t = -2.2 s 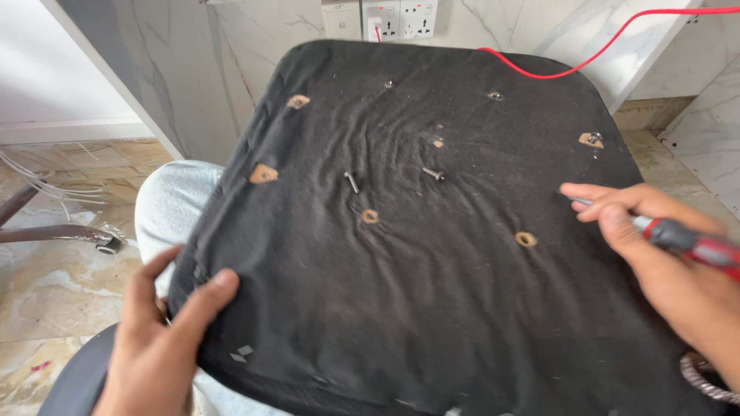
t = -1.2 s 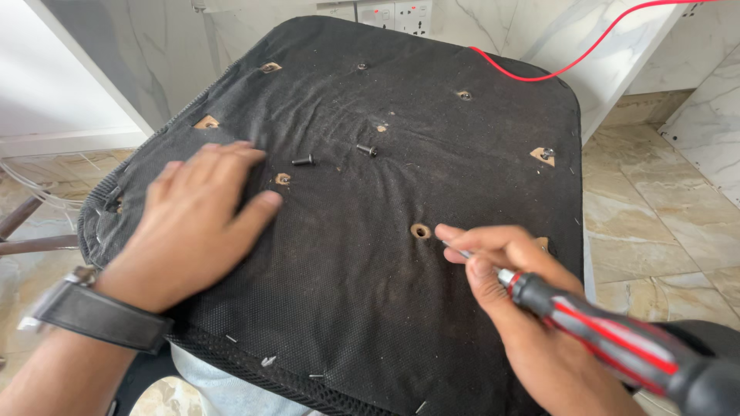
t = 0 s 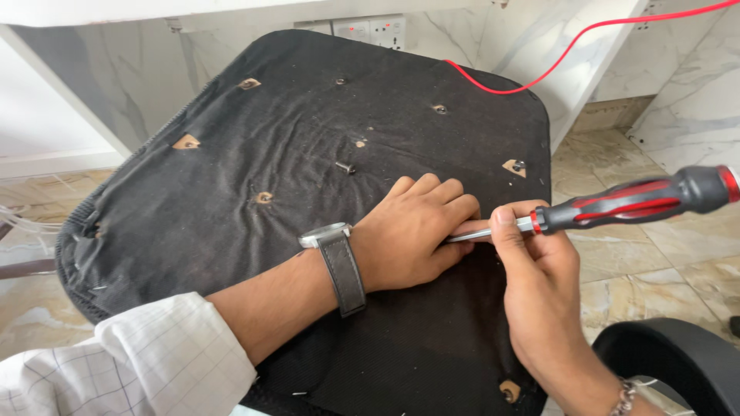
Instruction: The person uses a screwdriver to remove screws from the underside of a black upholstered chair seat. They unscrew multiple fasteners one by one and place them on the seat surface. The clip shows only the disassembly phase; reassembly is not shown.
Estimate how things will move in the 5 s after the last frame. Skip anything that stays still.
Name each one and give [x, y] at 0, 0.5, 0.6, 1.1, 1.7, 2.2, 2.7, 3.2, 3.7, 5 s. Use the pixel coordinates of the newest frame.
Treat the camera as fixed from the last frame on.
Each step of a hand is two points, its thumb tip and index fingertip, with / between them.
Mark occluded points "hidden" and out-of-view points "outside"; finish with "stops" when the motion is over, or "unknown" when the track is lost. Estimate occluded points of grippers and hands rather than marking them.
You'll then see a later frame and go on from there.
red and black screwdriver: [601, 209] [628, 172] [636, 195] [604, 217] [590, 165] [571, 167] [577, 171] [542, 169] [551, 161] [546, 150]
black upholstered chair seat: [335, 203] [345, 197] [339, 201] [325, 201] [323, 205] stops
left hand: [467, 252]/[469, 222] [309, 237]/[303, 191] [292, 234]/[287, 185] [379, 239]/[379, 173] [495, 268]/[477, 250] [506, 270]/[483, 252] [497, 278]/[483, 261] [496, 274]/[482, 250] [498, 276]/[476, 251] [499, 271]/[476, 245]
right hand: [502, 211]/[486, 225] [543, 197]/[526, 206] [556, 200]/[536, 207] [515, 227]/[492, 237] [507, 219]/[514, 229] [497, 231]/[505, 226] [500, 234]/[506, 232] [487, 243]/[500, 246] [500, 247]/[503, 244] [494, 240]/[498, 239]

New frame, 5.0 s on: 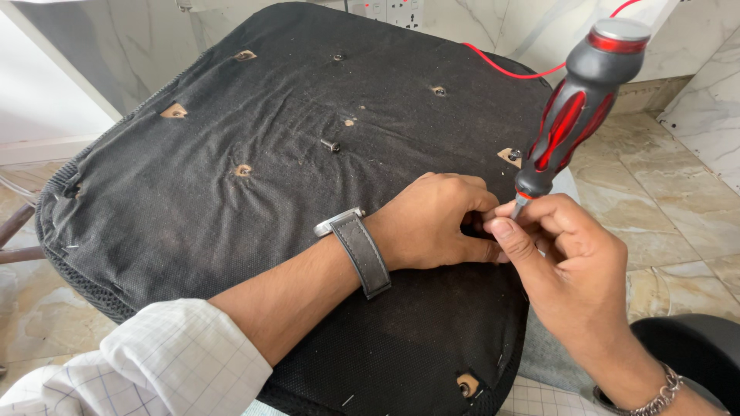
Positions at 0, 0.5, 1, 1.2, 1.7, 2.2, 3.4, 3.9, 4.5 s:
red and black screwdriver: [564, 129] [592, 124] [600, 132] [598, 138] [560, 130] [566, 126] [604, 148] [578, 121] [574, 126]
right hand: [500, 226]/[505, 226] [518, 217]/[506, 220] [515, 221]/[515, 200] [504, 224]/[504, 213] [507, 222]/[494, 218] [510, 220]/[507, 222] [512, 218]/[505, 214] [508, 214]/[519, 221] [510, 219]/[512, 221]

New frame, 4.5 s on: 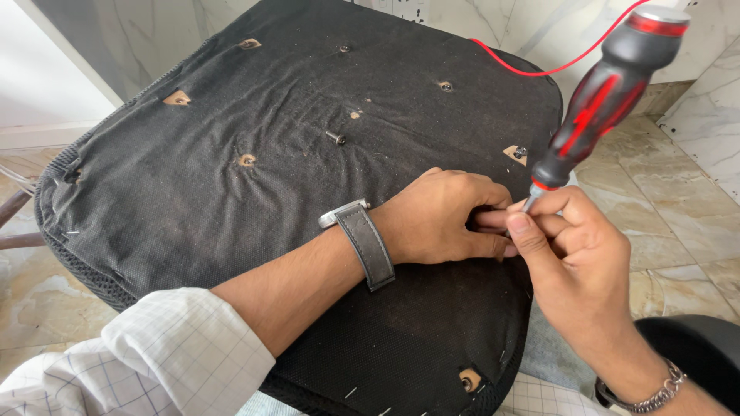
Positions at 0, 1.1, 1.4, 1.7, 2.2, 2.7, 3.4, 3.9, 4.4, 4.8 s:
red and black screwdriver: [584, 124] [572, 121] [565, 129] [580, 120] [584, 121] [597, 128] [578, 138] [603, 139] [593, 149] [601, 139]

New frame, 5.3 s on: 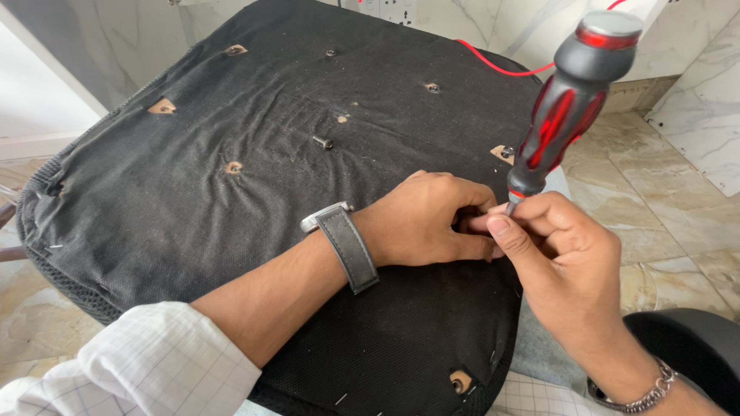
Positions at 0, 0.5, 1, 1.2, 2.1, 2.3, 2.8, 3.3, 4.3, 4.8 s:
red and black screwdriver: [552, 134] [547, 141] [562, 130] [562, 126] [551, 132] [542, 126] [536, 127] [541, 118] [571, 114] [555, 129]

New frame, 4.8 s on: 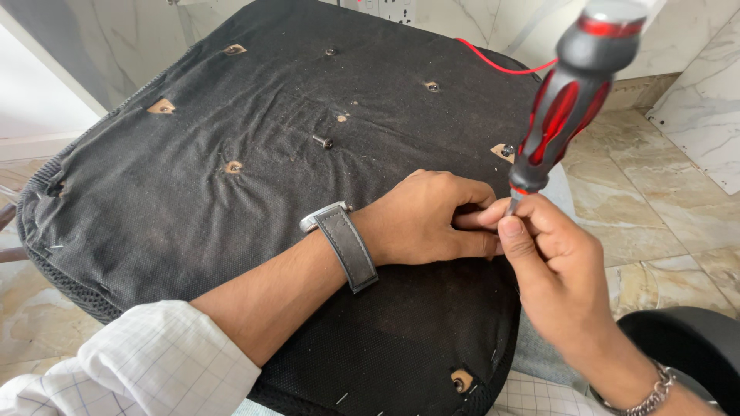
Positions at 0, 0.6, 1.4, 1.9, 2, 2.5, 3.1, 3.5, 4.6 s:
red and black screwdriver: [555, 127] [587, 124] [552, 118] [558, 113] [560, 109] [559, 119] [520, 111] [536, 141] [581, 104]
right hand: [503, 220]/[483, 223] [508, 213]/[508, 217] [491, 220]/[481, 208] [496, 216]/[484, 210] [497, 216]/[485, 207] [495, 223]/[488, 206] [491, 219]/[495, 218] [492, 225]/[500, 222] [505, 212]/[499, 211]

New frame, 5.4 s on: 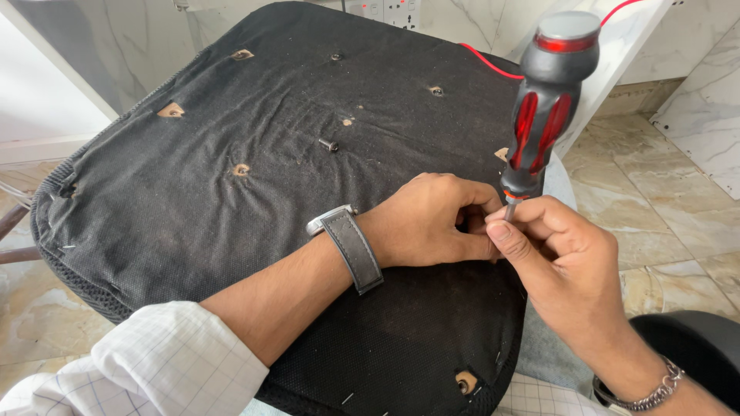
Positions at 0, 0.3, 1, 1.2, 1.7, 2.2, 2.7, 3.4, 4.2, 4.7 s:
red and black screwdriver: [536, 134] [563, 119] [573, 125] [596, 118] [588, 133] [597, 123] [591, 120] [595, 129] [615, 121] [605, 112]
right hand: [497, 228]/[494, 222] [502, 225]/[510, 223] [503, 226]/[498, 216] [512, 219]/[497, 210] [510, 223]/[502, 218] [516, 219]/[503, 220] [515, 219]/[502, 220] [512, 225]/[508, 217] [525, 211]/[506, 207] [512, 213]/[495, 205]

